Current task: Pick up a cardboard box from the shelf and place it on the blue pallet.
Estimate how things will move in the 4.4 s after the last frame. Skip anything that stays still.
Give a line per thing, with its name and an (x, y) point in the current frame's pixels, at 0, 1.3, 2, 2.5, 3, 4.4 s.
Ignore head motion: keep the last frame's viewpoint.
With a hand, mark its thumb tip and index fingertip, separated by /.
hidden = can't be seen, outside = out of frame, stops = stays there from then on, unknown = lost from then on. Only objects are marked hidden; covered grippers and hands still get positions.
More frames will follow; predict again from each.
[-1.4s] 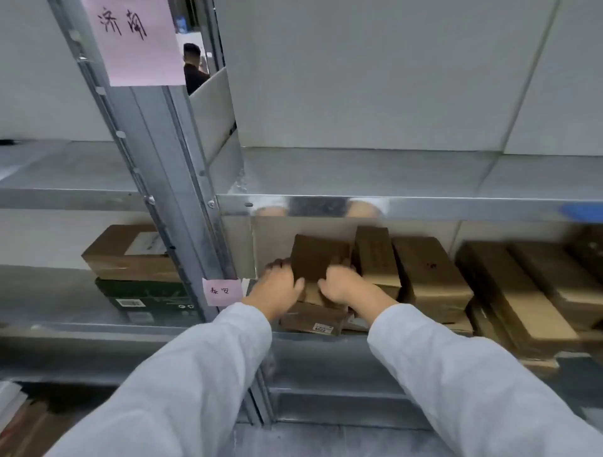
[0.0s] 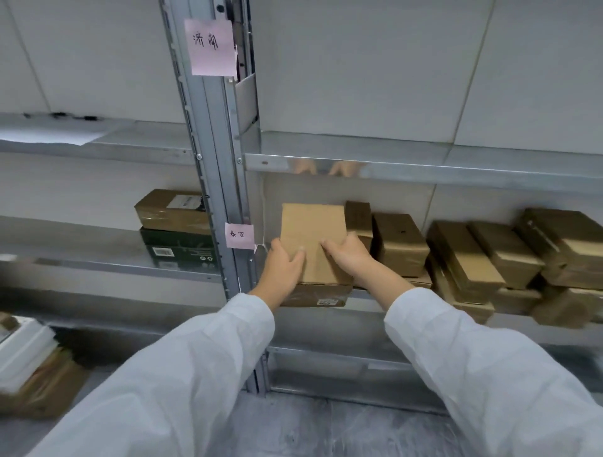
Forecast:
wide cardboard box with handwritten white label: (315, 253) (346, 292) (358, 285) (357, 283) (350, 278) outside
left hand: (302, 245)/(289, 242) (345, 277)/(304, 263) (336, 275)/(330, 274) (312, 283)/(307, 272) (323, 275)/(329, 278) outside
right hand: (322, 238)/(343, 238) (350, 271)/(366, 274) (382, 259)/(357, 282) (379, 265)/(376, 272) (371, 266)/(374, 256) outside

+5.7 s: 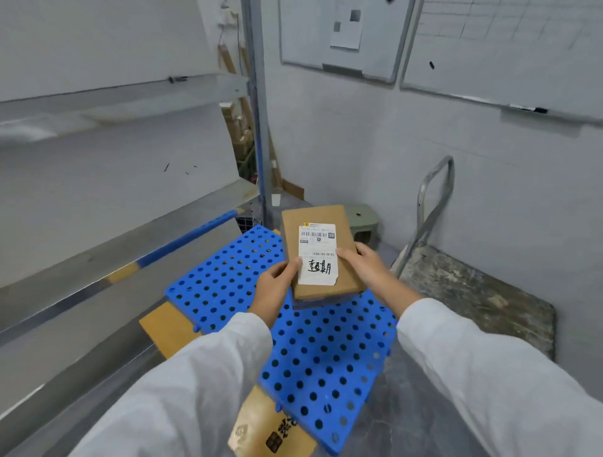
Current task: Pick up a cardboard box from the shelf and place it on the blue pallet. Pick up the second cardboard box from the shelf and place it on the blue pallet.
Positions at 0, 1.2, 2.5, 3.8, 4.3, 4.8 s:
wide cardboard box with handwritten white label: (321, 254) (209, 274) (235, 267) hidden hidden hidden
left hand: (301, 259)/(302, 262) (194, 283)/(199, 285) (116, 354)/(44, 346) unknown
right hand: (338, 246)/(339, 244) (217, 262)/(217, 261) (125, 321)/(98, 289) unknown

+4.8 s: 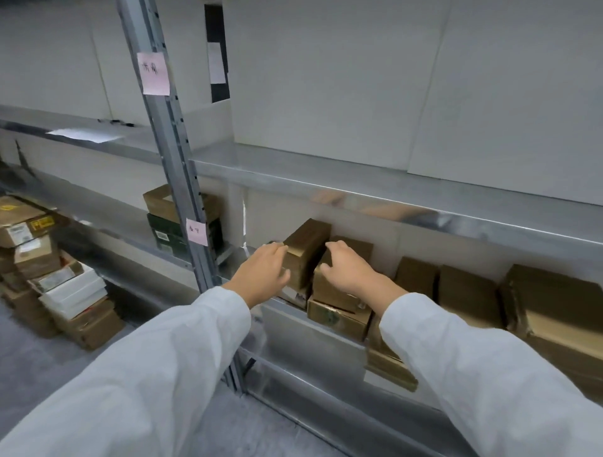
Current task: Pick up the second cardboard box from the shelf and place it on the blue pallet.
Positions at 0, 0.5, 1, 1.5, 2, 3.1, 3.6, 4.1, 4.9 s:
narrow cardboard box with small red sticker: (304, 251) (299, 248) (307, 253) (289, 246) (259, 309) (274, 340) (283, 326) (293, 340) (345, 415)
left hand: (290, 266)/(289, 243) (283, 241)/(287, 229) (294, 238)/(298, 244) (278, 233)/(280, 241) (239, 293)/(247, 300) (238, 335)/(246, 311) (241, 317)/(256, 312) (256, 327)/(270, 306) (326, 392)/(334, 388)
right hand: (322, 263)/(326, 244) (304, 239)/(308, 245) (304, 233)/(329, 242) (284, 228)/(305, 237) (275, 304)/(279, 291) (300, 330)/(310, 343) (316, 334)/(303, 343) (299, 335)/(305, 338) (364, 412)/(359, 407)

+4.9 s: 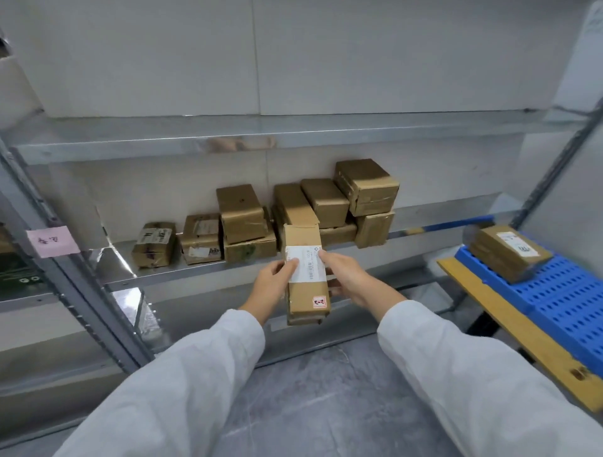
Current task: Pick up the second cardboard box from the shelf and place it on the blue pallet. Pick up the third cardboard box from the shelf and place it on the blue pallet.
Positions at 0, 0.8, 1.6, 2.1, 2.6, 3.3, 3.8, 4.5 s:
narrow cardboard box with small red sticker: (305, 272) (536, 302) outside outside outside (544, 229) (533, 234) (528, 233)
left hand: (295, 260)/(294, 260) (524, 283)/(521, 283) outside outside outside/(598, 232) (536, 224)/(522, 229) (526, 229)/(509, 224) (542, 223)/(525, 218)
right hand: (320, 251)/(313, 257) (564, 289)/(544, 289) outside outside outside (543, 218)/(535, 225) (530, 229)/(523, 233) (544, 215)/(533, 210)

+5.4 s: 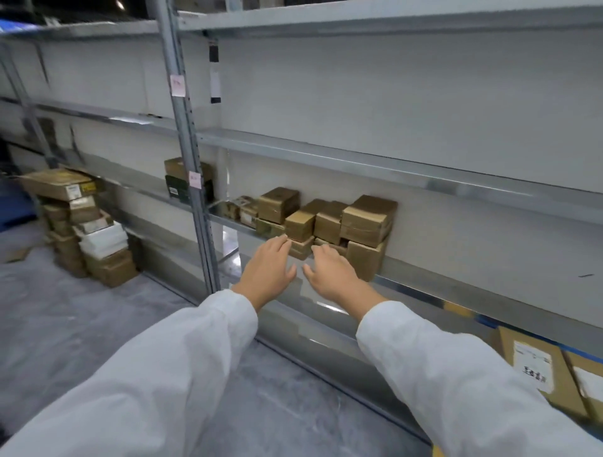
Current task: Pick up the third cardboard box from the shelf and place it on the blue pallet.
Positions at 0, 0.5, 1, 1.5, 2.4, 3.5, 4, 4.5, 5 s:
cardboard box with barcode label and small hole: (278, 204) (278, 204) (278, 204) (278, 204) (278, 203) (251, 207) (234, 215) (215, 211) (239, 227)
left hand: (295, 263)/(290, 237) (257, 221)/(253, 201) (256, 205)/(253, 192) (259, 192)/(259, 183) (273, 197)/(273, 200) (236, 200)/(238, 194) (224, 205)/(231, 219) (202, 210)/(205, 202) (228, 222)/(237, 225)
right hand: (303, 263)/(312, 247) (270, 223)/(277, 218) (270, 201)/(277, 200) (273, 192)/(282, 191) (283, 196)/(292, 208) (265, 207)/(269, 216) (253, 211)/(254, 219) (223, 208)/(239, 220) (251, 228)/(260, 233)

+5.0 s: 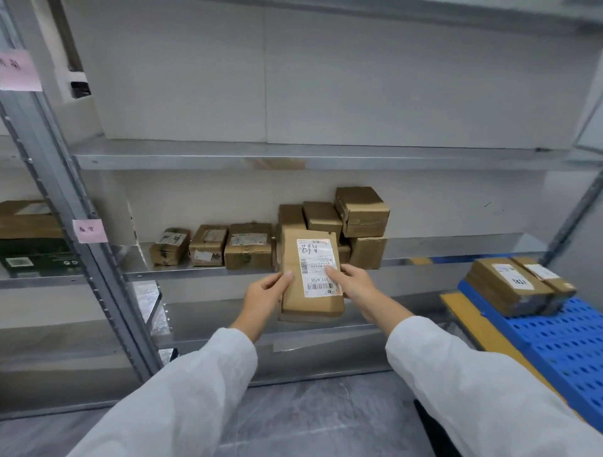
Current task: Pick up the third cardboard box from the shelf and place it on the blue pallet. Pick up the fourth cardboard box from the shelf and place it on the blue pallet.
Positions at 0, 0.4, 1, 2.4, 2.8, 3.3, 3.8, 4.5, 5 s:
cardboard box with barcode label and small hole: (311, 274) (434, 275) outside outside (585, 260) (571, 274) (575, 275) (575, 275) hidden
left hand: (290, 275)/(290, 273) (413, 269)/(406, 263) outside outside/(596, 256) (572, 259)/(549, 260) (561, 269)/(536, 258) (562, 257)/(540, 245) (533, 310)/(498, 291) (458, 284)/(431, 264)
right hand: (327, 268)/(327, 269) (450, 269)/(446, 268) outside outside (589, 256)/(581, 258) (568, 269)/(559, 271) (571, 246)/(560, 245) (529, 293)/(500, 273) (449, 274)/(429, 255)

